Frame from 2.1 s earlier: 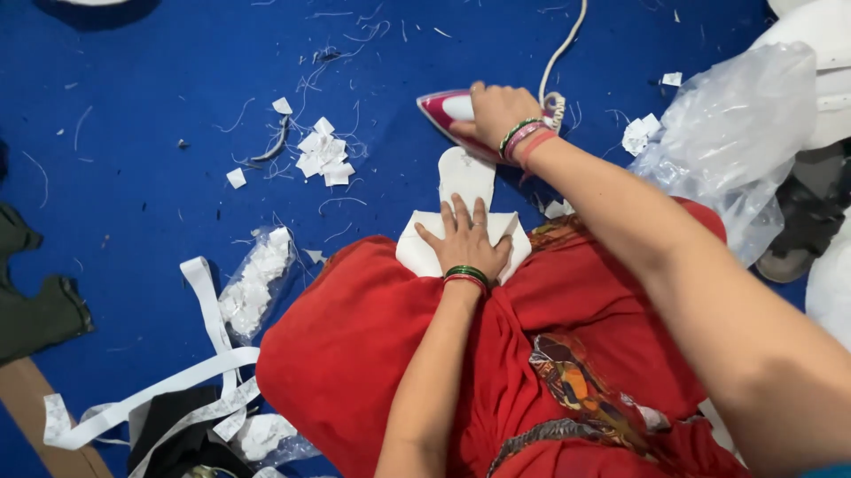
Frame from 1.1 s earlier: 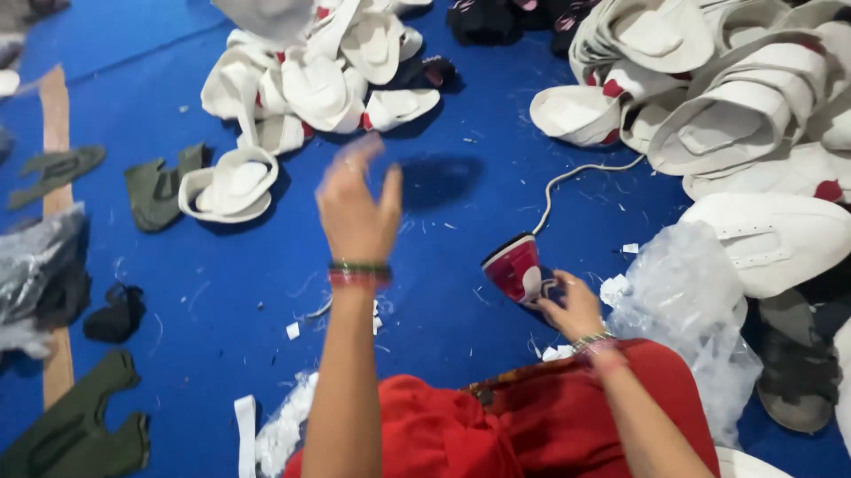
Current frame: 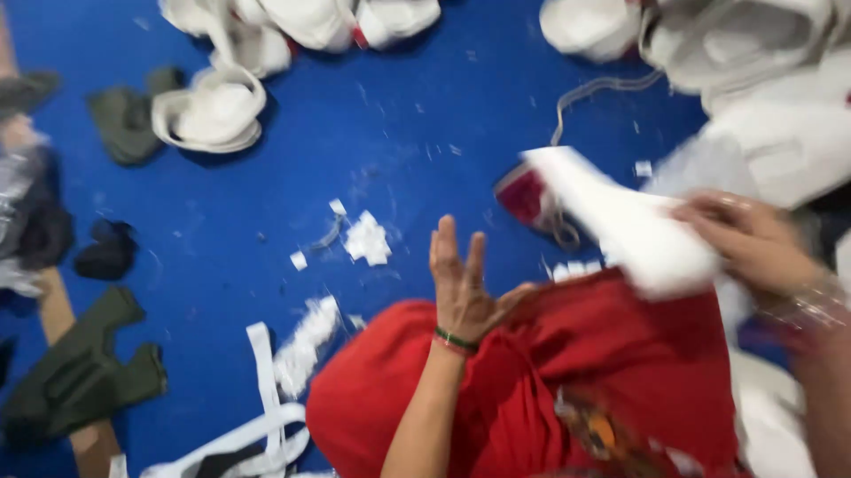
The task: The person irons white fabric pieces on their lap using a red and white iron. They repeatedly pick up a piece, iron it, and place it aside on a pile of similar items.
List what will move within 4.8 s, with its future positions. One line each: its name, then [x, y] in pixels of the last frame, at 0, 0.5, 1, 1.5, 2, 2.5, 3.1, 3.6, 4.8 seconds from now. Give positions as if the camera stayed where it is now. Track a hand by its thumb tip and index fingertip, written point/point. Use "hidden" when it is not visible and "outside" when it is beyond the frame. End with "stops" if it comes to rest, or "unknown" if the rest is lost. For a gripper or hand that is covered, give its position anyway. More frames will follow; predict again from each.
red and white iron: [528, 197] [528, 197] [528, 197] [528, 197] [528, 197] [528, 197] [528, 197] [528, 197] [494, 181]
white fabric shoe upper: [632, 226] [426, 241] [462, 244] [488, 277] [476, 280] [472, 282] [471, 282] [468, 284] [473, 292]
small white label: hidden hidden hidden hidden hidden hidden [594, 246] [487, 259] [465, 245]
left hand: [518, 272]/[470, 223] [394, 263]/[399, 256] [475, 282]/[438, 248] [483, 271]/[466, 279] [484, 264]/[480, 253] [481, 266]/[476, 254] [478, 268]/[473, 257] [478, 272]/[472, 270] [480, 274]/[462, 251]
right hand: [678, 235]/[667, 229] [495, 243]/[489, 221] [511, 256]/[487, 255] [482, 349]/[471, 308] [575, 249]/[570, 242] [589, 251]/[587, 247] [596, 237]/[594, 233] [490, 250]/[491, 249] [501, 194]/[513, 179]

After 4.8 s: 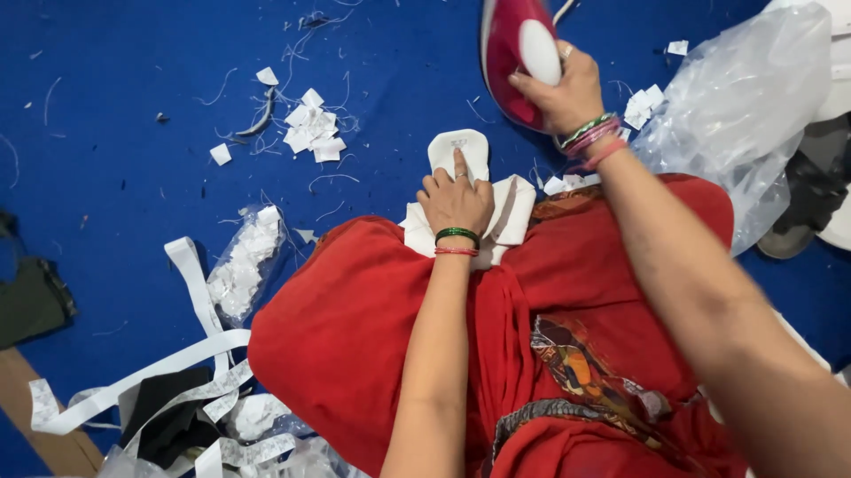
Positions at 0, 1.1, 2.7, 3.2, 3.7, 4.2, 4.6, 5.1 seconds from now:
red and white iron: [521, 60] [477, 122] [534, 76] [557, 61] stops
white fabric shoe upper: outside outside outside outside outside outside [476, 201] [459, 194]
left hand: [477, 181]/[455, 151] [516, 209]/[470, 177] [473, 204]/[450, 180] [384, 70]/[375, 59] unknown
right hand: [517, 76]/[534, 53] [449, 139]/[477, 113] [530, 100]/[537, 85] [616, 98]/[641, 68] outside outside [569, 191]/[520, 186] [477, 270]/[466, 244]

